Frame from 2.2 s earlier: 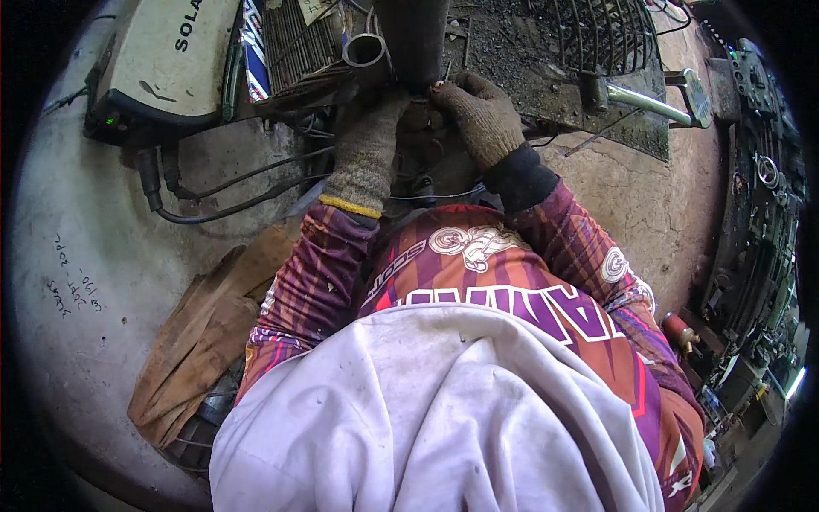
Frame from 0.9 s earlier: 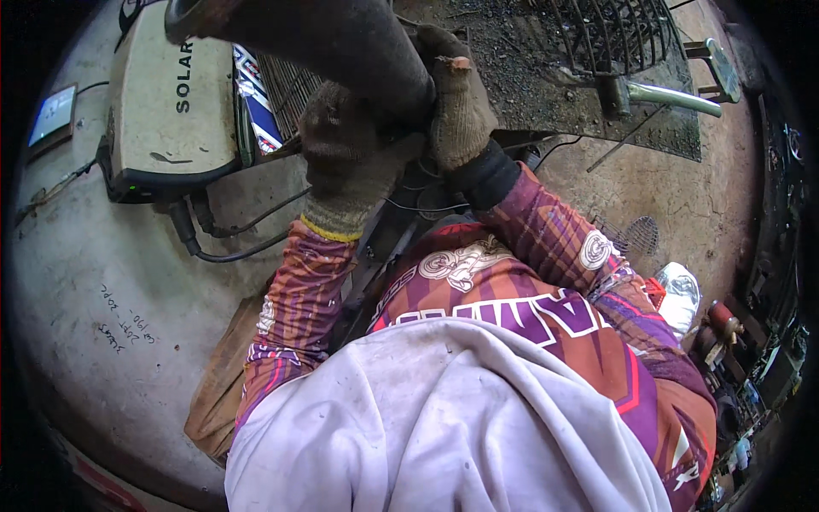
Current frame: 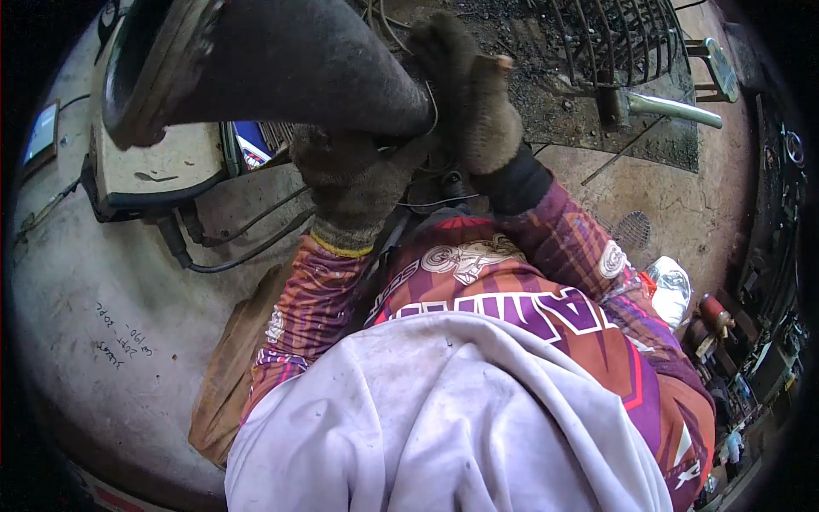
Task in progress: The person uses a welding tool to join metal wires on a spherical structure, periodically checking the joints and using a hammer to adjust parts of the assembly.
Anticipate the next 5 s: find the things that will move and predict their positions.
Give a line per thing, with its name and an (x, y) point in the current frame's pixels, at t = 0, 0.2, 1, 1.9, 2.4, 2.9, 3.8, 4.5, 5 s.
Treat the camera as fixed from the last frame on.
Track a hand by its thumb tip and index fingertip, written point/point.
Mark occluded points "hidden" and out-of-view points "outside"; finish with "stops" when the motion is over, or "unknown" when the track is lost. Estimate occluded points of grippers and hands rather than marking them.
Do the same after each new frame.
short curved metal wire: (434, 110) (434, 113) (433, 123) (428, 107) (403, 171) (531, 153) (746, 128) (761, 116) hidden
left hand: (431, 148)/(375, 91) (440, 156)/(390, 102) (430, 146)/(380, 93) (413, 135)/(417, 120) (409, 198)/(414, 170) (531, 188)/(537, 139) (737, 177)/(731, 151) (762, 140)/(759, 136) (788, 169)/(769, 146)
right hand: (506, 61)/(436, 22) (432, 81)/(407, 52) (436, 95)/(438, 81) (431, 98)/(432, 84) (479, 187)/(459, 158) (605, 221)/(585, 177) (747, 169)/(729, 158) (773, 131)/(759, 135) unknown

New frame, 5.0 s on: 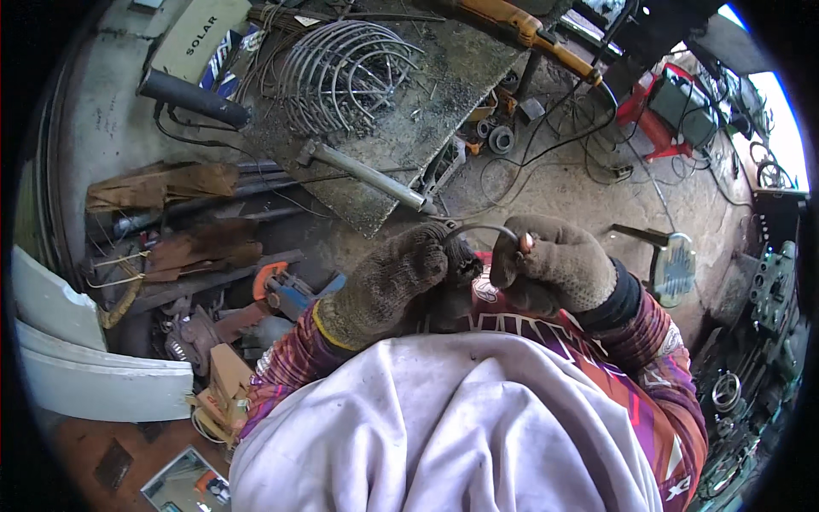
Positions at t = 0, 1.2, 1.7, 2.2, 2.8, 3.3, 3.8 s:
short curved metal wire: (484, 225) (373, 84) (370, 85) (370, 70) (365, 82) stops
left hand: (439, 259)/(461, 239) (385, 110)/(376, 113) (389, 112)/(383, 115) (388, 109)/(373, 111) (382, 118)/(376, 116) (383, 121)/(387, 110) (384, 129)/(381, 128)
right hand: (527, 236)/(497, 264) (407, 91)/(406, 99) (404, 88)/(407, 95) (410, 78)/(411, 92) (405, 87)/(401, 101) (407, 92)/(404, 104) (411, 100)/(399, 94)

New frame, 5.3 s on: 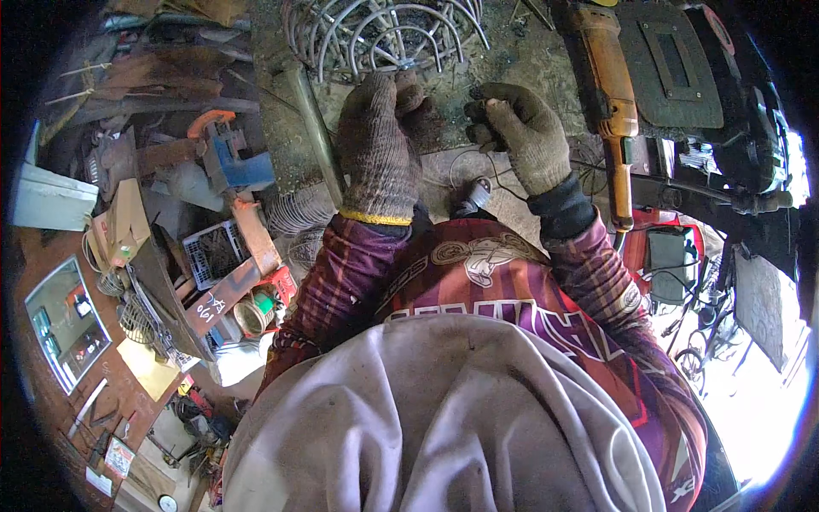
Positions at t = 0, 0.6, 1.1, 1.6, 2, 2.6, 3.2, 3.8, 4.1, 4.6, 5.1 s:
left hand: (382, 84)/(396, 77) (383, 81)/(403, 81) (386, 79)/(408, 80) (393, 78)/(414, 81) (374, 80)/(398, 76) (372, 76)/(379, 68) stops
right hand: (492, 104)/(482, 94) (496, 102)/(485, 94) (497, 103)/(487, 94) (508, 101)/(499, 93) (493, 103)/(481, 96) (483, 103)/(475, 97) (492, 109)/(481, 99) (611, 207)/(593, 184) (618, 224)/(600, 200) (639, 231)/(627, 202) (703, 235)/(696, 217)

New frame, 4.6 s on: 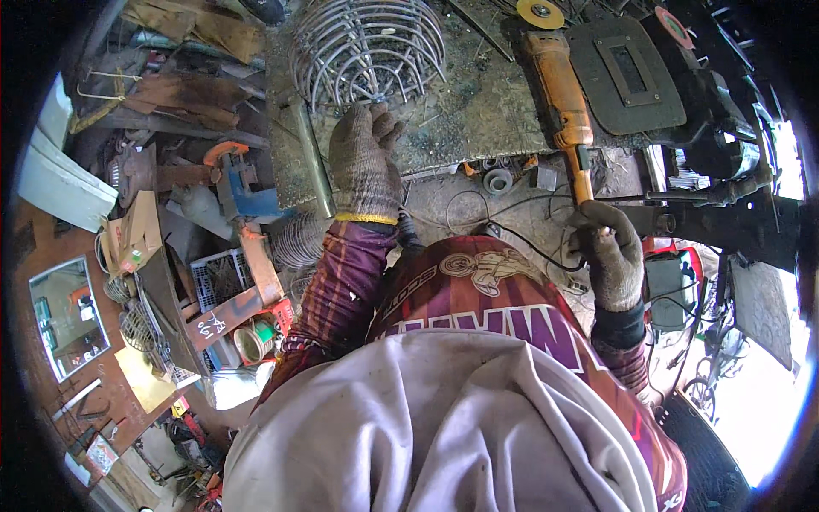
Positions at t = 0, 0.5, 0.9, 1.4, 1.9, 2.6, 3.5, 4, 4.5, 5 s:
short curved metal wire: (377, 67) (377, 68) (374, 67) (356, 84) (365, 67) (385, 69) stops
welding electrode holder: (740, 188) (740, 188) (740, 188) (740, 188) (734, 187) (735, 243) (406, 53) (381, 59) (380, 63) (389, 62)
left hand: (359, 110)/(366, 105) (361, 109)/(364, 105) (356, 111)/(358, 105) (346, 107)/(354, 104) (357, 109)/(367, 107) (376, 106)/(387, 107) (370, 108)/(384, 108) stops
right hand: (602, 229)/(589, 206) (684, 237)/(675, 222) (699, 234)/(697, 227) (719, 210)/(709, 202) (716, 183)/(717, 177) (737, 249)/(724, 232) (537, 154)/(550, 120) (505, 157)/(524, 118) stops

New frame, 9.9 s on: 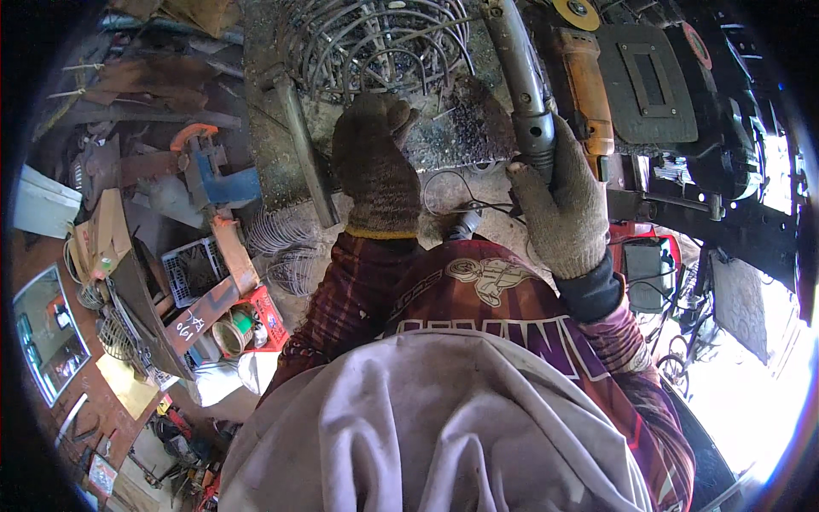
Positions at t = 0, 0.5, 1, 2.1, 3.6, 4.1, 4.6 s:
welding electrode holder: (525, 81) (556, 91) (544, 91) (520, 81) (538, 78) (519, 79) hidden
left hand: (371, 106)/(380, 100) (367, 105)/(371, 90) (369, 107)/(372, 82) (367, 108)/(373, 91) (371, 108)/(377, 88) (369, 103)/(376, 86) (368, 104)/(388, 101)
right hand: (521, 168)/(550, 114) (539, 170)/(556, 127) (529, 170)/(553, 124) (513, 166)/(544, 116) (517, 171)/(551, 114) (520, 165)/(549, 111) (520, 161)/(540, 106)

